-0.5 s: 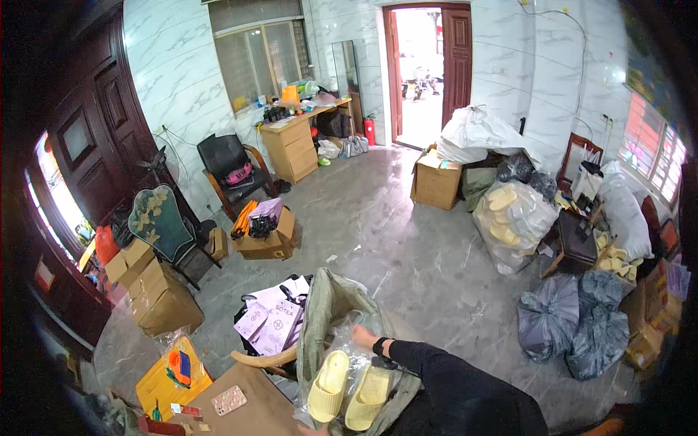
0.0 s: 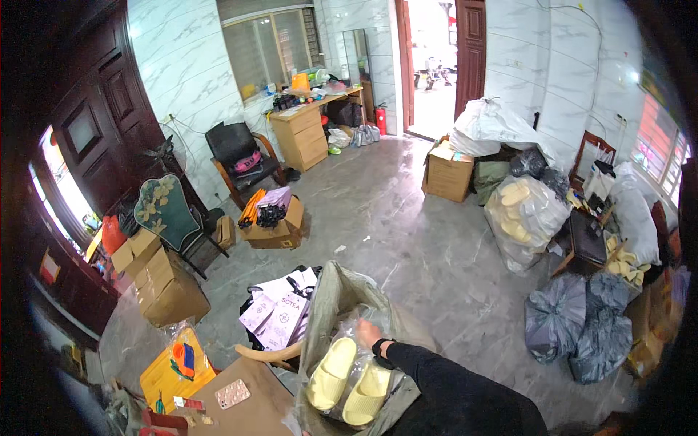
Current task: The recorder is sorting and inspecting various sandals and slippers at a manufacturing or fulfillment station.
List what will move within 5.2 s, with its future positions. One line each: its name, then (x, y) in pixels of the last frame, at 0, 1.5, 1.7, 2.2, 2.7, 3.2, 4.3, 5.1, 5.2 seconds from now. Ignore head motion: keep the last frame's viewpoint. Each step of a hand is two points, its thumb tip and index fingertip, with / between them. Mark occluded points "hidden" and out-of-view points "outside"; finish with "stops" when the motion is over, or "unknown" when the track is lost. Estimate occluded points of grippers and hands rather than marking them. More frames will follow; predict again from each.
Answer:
pair of yellow slippers in clear bag: (350, 383) (348, 400) stops
green woven sack: (351, 332) (359, 354) (352, 359) (354, 358) (343, 374) (322, 408) stops
left hand: (313, 429)/(309, 425) (319, 435)/(317, 433) (297, 435)/(298, 435) (303, 432)/(309, 435) (317, 431)/(307, 434) outside outside outside outside
right hand: (356, 328)/(359, 327) (407, 333)/(409, 327) (411, 314)/(411, 313) (418, 302)/(421, 304) unknown

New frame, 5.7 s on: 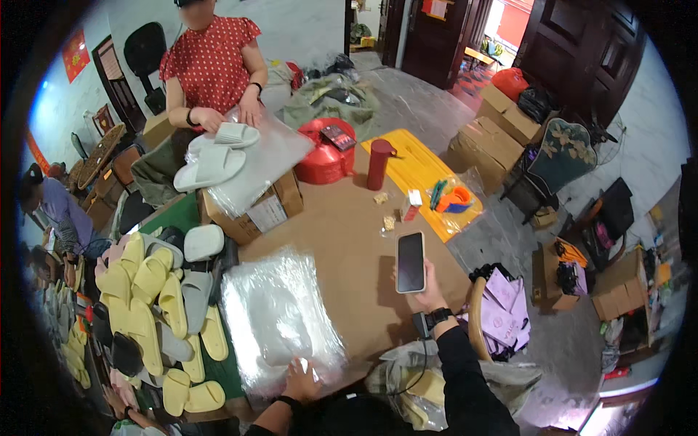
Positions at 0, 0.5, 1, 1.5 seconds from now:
smartphone in pink case: (410, 263) (389, 283) (387, 290) (389, 281)
right hand: (425, 259)/(403, 260) (409, 268)/(375, 273) (406, 273)/(373, 276) (402, 268)/(377, 278)

